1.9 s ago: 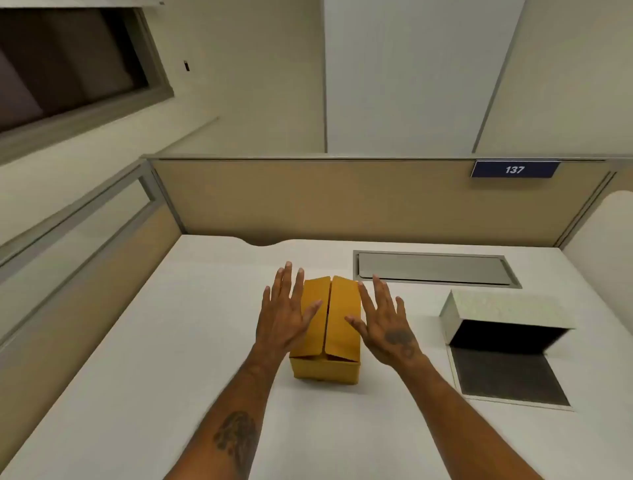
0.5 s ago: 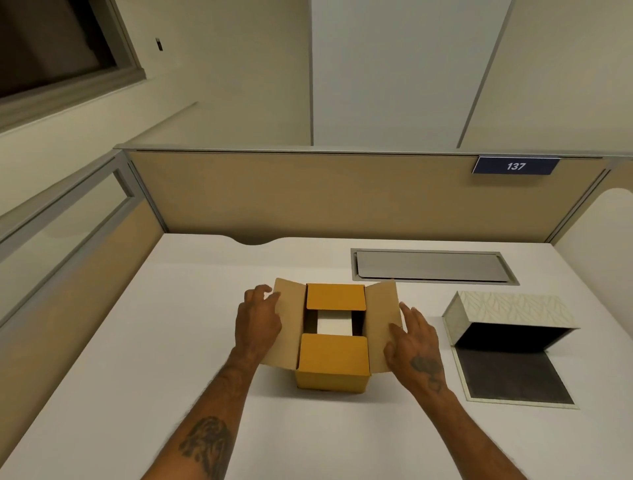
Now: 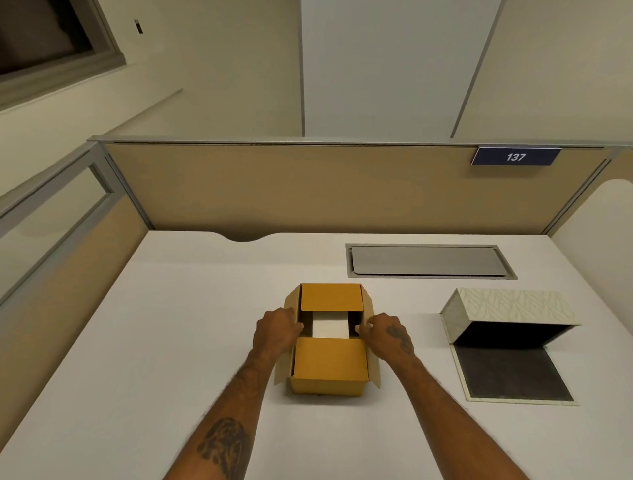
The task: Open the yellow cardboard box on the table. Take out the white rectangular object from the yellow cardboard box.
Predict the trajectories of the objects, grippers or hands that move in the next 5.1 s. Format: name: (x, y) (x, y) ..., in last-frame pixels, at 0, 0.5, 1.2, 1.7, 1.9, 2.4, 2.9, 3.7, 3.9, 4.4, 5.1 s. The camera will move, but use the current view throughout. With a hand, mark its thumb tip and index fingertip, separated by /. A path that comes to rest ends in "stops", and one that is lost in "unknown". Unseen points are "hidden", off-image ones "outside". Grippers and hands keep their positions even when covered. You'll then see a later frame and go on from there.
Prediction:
left hand: (302, 322)/(291, 315) (300, 320)/(293, 307) (308, 350)/(304, 335) (323, 357)/(318, 358) (323, 390)/(315, 358) (323, 387)/(304, 378) (321, 360)/(309, 349) (302, 327)/(292, 302) stops
right hand: (357, 325)/(367, 338) (362, 325)/(366, 328) (354, 315)/(355, 283) (349, 272)/(351, 272) (351, 278)/(345, 264) (352, 286)/(347, 285) (350, 288)/(346, 271) (327, 327)/(336, 334) (323, 329)/(333, 335) (321, 330)/(329, 335) (321, 330)/(328, 335)

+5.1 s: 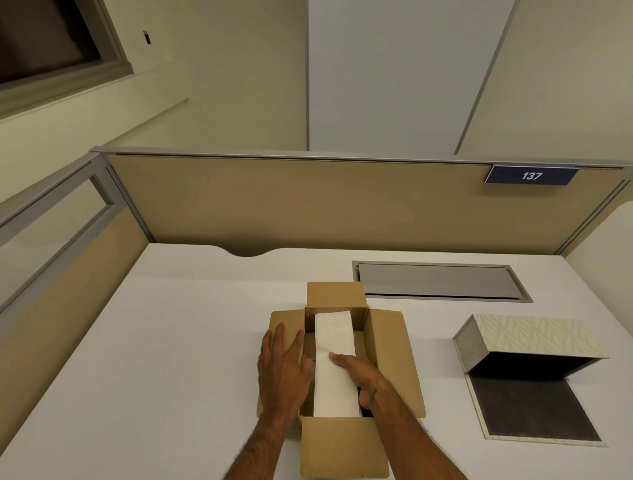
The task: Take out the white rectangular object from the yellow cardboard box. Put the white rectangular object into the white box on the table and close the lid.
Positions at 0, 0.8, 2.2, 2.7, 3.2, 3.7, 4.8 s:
white rectangular stack of tissues: (335, 363) (339, 355) (551, 377) outside outside (614, 413) (551, 392)
left hand: (309, 354)/(297, 327) (311, 353)/(298, 326) (494, 396)/(455, 371) (571, 409)/(525, 401) (539, 384)/(521, 400) (529, 388)/(522, 402) (497, 382)/(474, 387)
right hand: (328, 357)/(335, 363) (331, 343)/(334, 347) (522, 336)/(510, 339) outside outside outside (592, 387)/(579, 392)

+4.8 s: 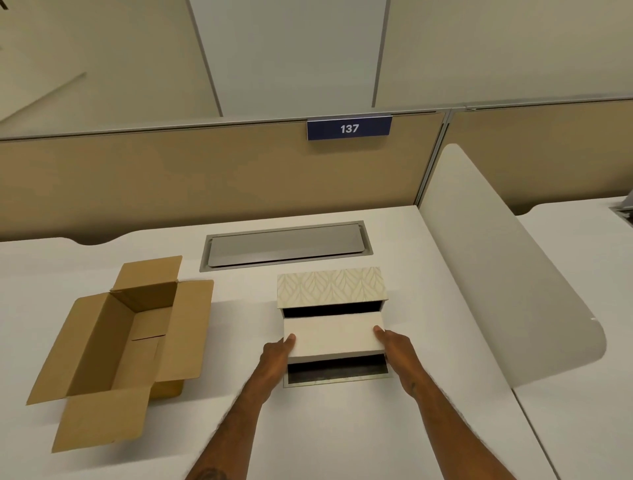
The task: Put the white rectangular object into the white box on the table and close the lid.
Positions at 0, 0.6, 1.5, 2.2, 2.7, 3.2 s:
white patterned tissue box with hinged lid: (332, 302) (332, 302) (332, 302) (335, 307) (336, 335) (337, 346)
left hand: (292, 335)/(287, 343) (292, 334)/(286, 336) (278, 319)/(277, 330) (282, 311)/(277, 310) (286, 351)/(280, 356) (287, 381)/(277, 387)
right hand: (377, 327)/(373, 333) (380, 327)/(379, 334) (401, 306)/(390, 319) (388, 307)/(391, 302) (399, 347)/(394, 348) (398, 372)/(401, 383)

